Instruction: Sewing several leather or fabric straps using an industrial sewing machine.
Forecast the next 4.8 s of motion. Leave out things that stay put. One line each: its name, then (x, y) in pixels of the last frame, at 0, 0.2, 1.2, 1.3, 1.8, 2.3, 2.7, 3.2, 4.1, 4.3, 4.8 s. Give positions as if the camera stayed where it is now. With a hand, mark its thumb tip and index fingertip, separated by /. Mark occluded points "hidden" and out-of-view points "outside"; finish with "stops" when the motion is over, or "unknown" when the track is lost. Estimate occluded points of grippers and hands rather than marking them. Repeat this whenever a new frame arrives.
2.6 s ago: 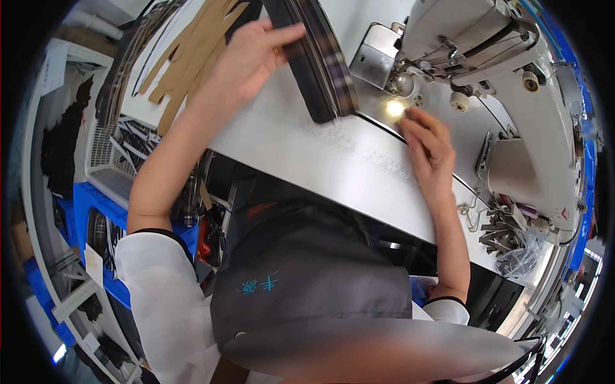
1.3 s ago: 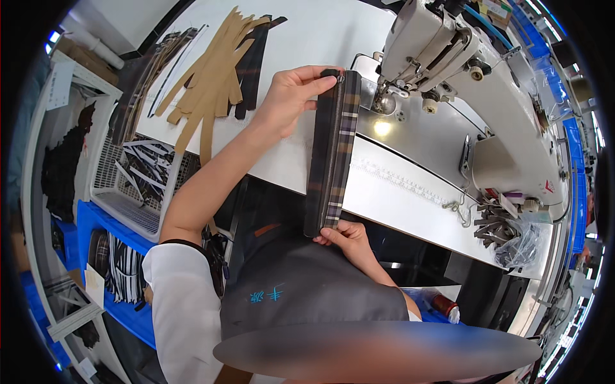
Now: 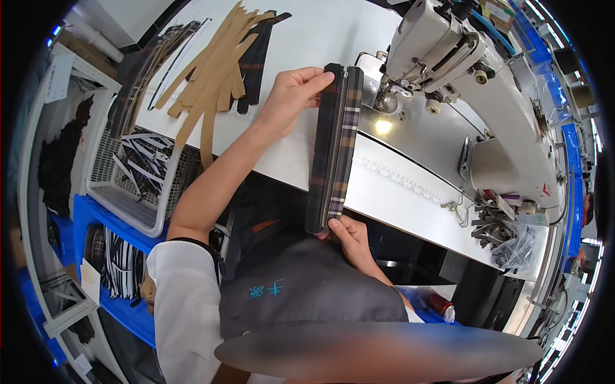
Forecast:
plaid zipper panel with tan lining: (334, 147) (315, 140) (262, 132) (258, 126) (140, 71) (143, 76) stops
tan fabric strip: hidden hidden hidden hidden hidden hidden hidden (207, 111) (307, 194) (339, 189) (310, 171)
dark plaid fabric strip: (178, 63) (178, 63) (178, 63) (178, 63) (178, 63) (178, 63) (189, 49) (188, 59) (185, 81) stops
left hand: (327, 67)/(337, 82) (292, 64)/(307, 68) (240, 60)/(247, 62) (231, 64)/(240, 64) (136, 54)/(142, 58) (187, 55)/(184, 56) (191, 56)/(188, 55) (158, 44)/(162, 44) (317, 157)/(334, 129) (326, 156)/(341, 132) (313, 153)/(331, 123)
right hand: (331, 221)/(319, 226) (332, 226)/(327, 216) (296, 218)/(288, 184) (297, 203)/(288, 172) (301, 175)/(296, 154) (303, 176)/(296, 160) (289, 154)/(280, 145) (217, 91)/(213, 90) (328, 202)/(318, 185) (344, 208)/(339, 192) (328, 222)/(321, 203)

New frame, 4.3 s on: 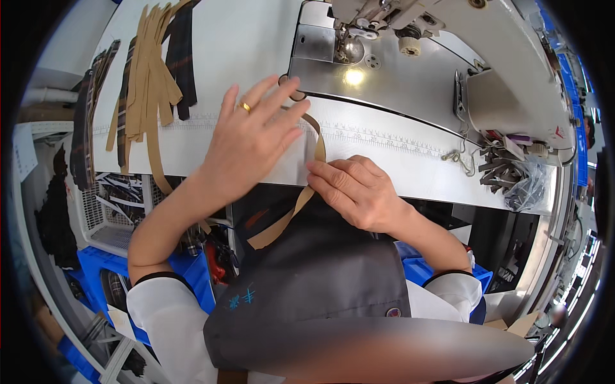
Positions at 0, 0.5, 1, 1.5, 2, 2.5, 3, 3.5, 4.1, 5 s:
tan fabric strip: (315, 173) (279, 156) (273, 141) (311, 130) (327, 133) (327, 133) (327, 133) (325, 126) (328, 120) (322, 122)
dark olive metal zipper: hidden hidden hidden hidden (415, 167) (374, 160) (374, 159) (387, 140) (389, 137) (343, 121)
left hand: (291, 136)/(300, 103) (278, 133)/(289, 92) (276, 137)/(288, 105) (317, 98)/(327, 67) (399, 179)/(390, 190) (367, 202)/(375, 209) (329, 127)/(338, 105) (331, 95)/(335, 63) (331, 87)/(339, 62) (324, 75)/(331, 60)
right hand: (328, 191)/(316, 177) (313, 211)/(299, 193) (506, 186)/(507, 175) (505, 173)/(505, 165) (415, 163)/(415, 160) (403, 168)/(386, 128) (387, 153)/(385, 136) (397, 137)/(391, 106) (404, 115)/(398, 97) (361, 85)/(350, 72)

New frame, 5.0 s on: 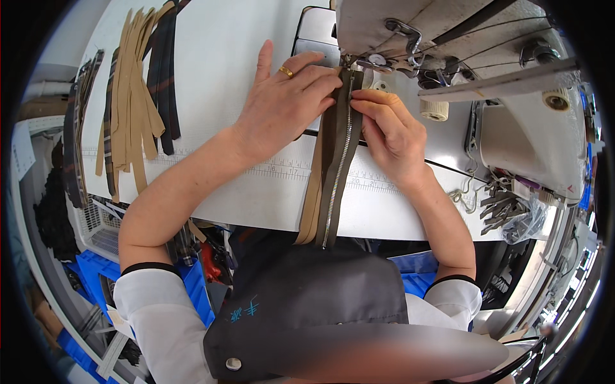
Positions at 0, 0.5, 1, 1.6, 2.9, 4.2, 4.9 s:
dark plaid fabric strip: (108, 125) (108, 125) (108, 125) (108, 125) (271, 192) (315, 161) (319, 161)
left hand: (325, 101)/(334, 85) (325, 102)/(337, 84) (325, 102)/(336, 82) (316, 138)/(322, 110) (255, 226)/(277, 174) (316, 99)/(340, 88) (322, 100)/(340, 88)
right hand: (365, 116)/(354, 102) (364, 119)/(353, 106) (363, 118)/(352, 105) (349, 129)/(348, 101) (341, 130)/(342, 103) (337, 137)/(346, 112) (340, 139)/(347, 110)

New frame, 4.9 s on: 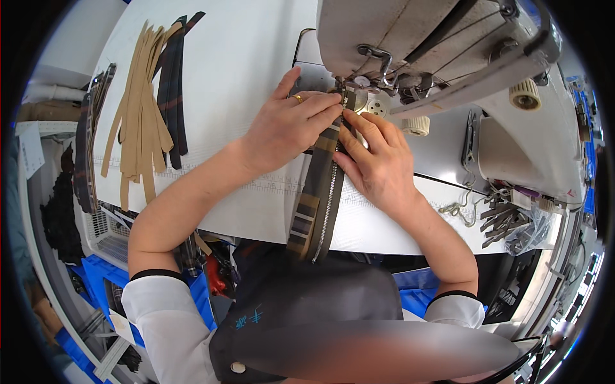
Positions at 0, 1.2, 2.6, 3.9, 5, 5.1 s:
left hand: (319, 119)/(336, 107) (318, 112)/(336, 104) (314, 117)/(335, 102) (312, 114)/(337, 101) (308, 125)/(339, 105) (308, 125)/(339, 105)
right hand: (337, 156)/(342, 128) (336, 155)/(342, 128) (336, 155)/(342, 128) (339, 155)/(347, 122) (347, 128)/(357, 118) (347, 128)/(357, 117)

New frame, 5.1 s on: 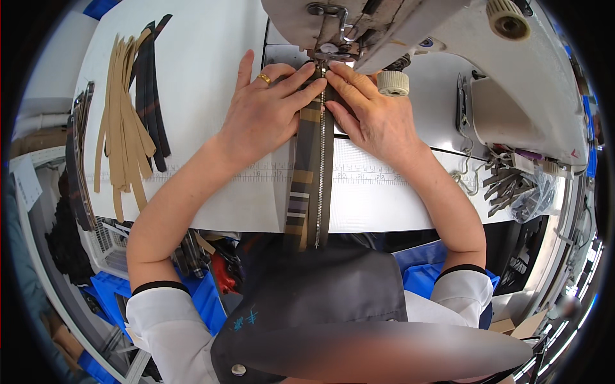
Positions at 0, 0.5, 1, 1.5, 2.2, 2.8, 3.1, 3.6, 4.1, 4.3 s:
left hand: (290, 108)/(319, 83) (294, 105)/(323, 85) (308, 111)/(322, 85) (299, 109)/(323, 84) (297, 107)/(323, 82) (298, 105)/(325, 81) (298, 103)/(324, 79) (305, 99)/(326, 74) (302, 139)/(316, 121) (301, 211)/(310, 193)
right hand: (330, 105)/(340, 93) (334, 99)/(333, 74) (336, 97)/(334, 72) (349, 58)/(349, 62) (348, 65)/(344, 68) (342, 66)/(352, 72) (341, 68)/(353, 73) (340, 69)/(359, 73) (357, 111)/(364, 108) (346, 232)/(335, 222)

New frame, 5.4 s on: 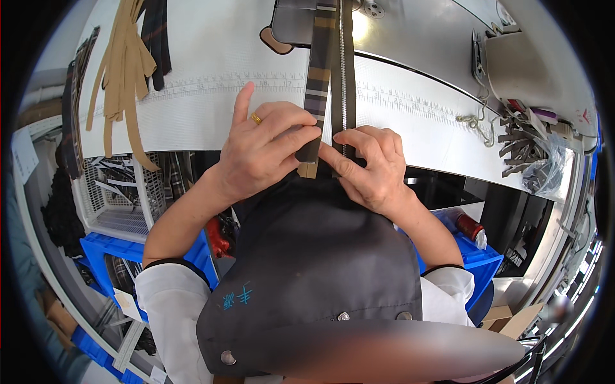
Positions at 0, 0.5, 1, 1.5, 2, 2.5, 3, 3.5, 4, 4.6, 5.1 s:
tan fabric strip: (325, 106) (320, 129) hidden hidden hidden hidden hidden hidden hidden hidden hidden
dark olive metal zipper: (345, 86) (343, 91) (336, 86) (335, 83) (335, 86) (336, 82) (335, 79) (336, 79) (338, 74) stops
dark plaid fabric strip: (317, 82) (320, 83) (320, 82) (319, 80) (320, 84) (321, 78) (320, 75) (319, 77) (321, 71) stops
left hand: (298, 148)/(313, 132) (304, 147)/(305, 137) (308, 148)/(304, 138) (294, 148)/(311, 138) (290, 154)/(314, 140) (286, 141)/(308, 137) (335, 29)/(349, 10) (324, 42)/(329, 15) (317, 46)/(326, 15) (318, 39)/(324, 14) (315, 47)/(322, 21)
right hand: (338, 163)/(321, 144) (334, 169)/(334, 161) (323, 173)/(319, 161) (324, 176)/(319, 163) (329, 179)/(323, 164) (333, 170)/(329, 142) (330, 173)/(323, 142) (333, 170)/(324, 146) (336, 172)/(324, 147) (336, 162)/(325, 135) (334, 162)/(324, 132)

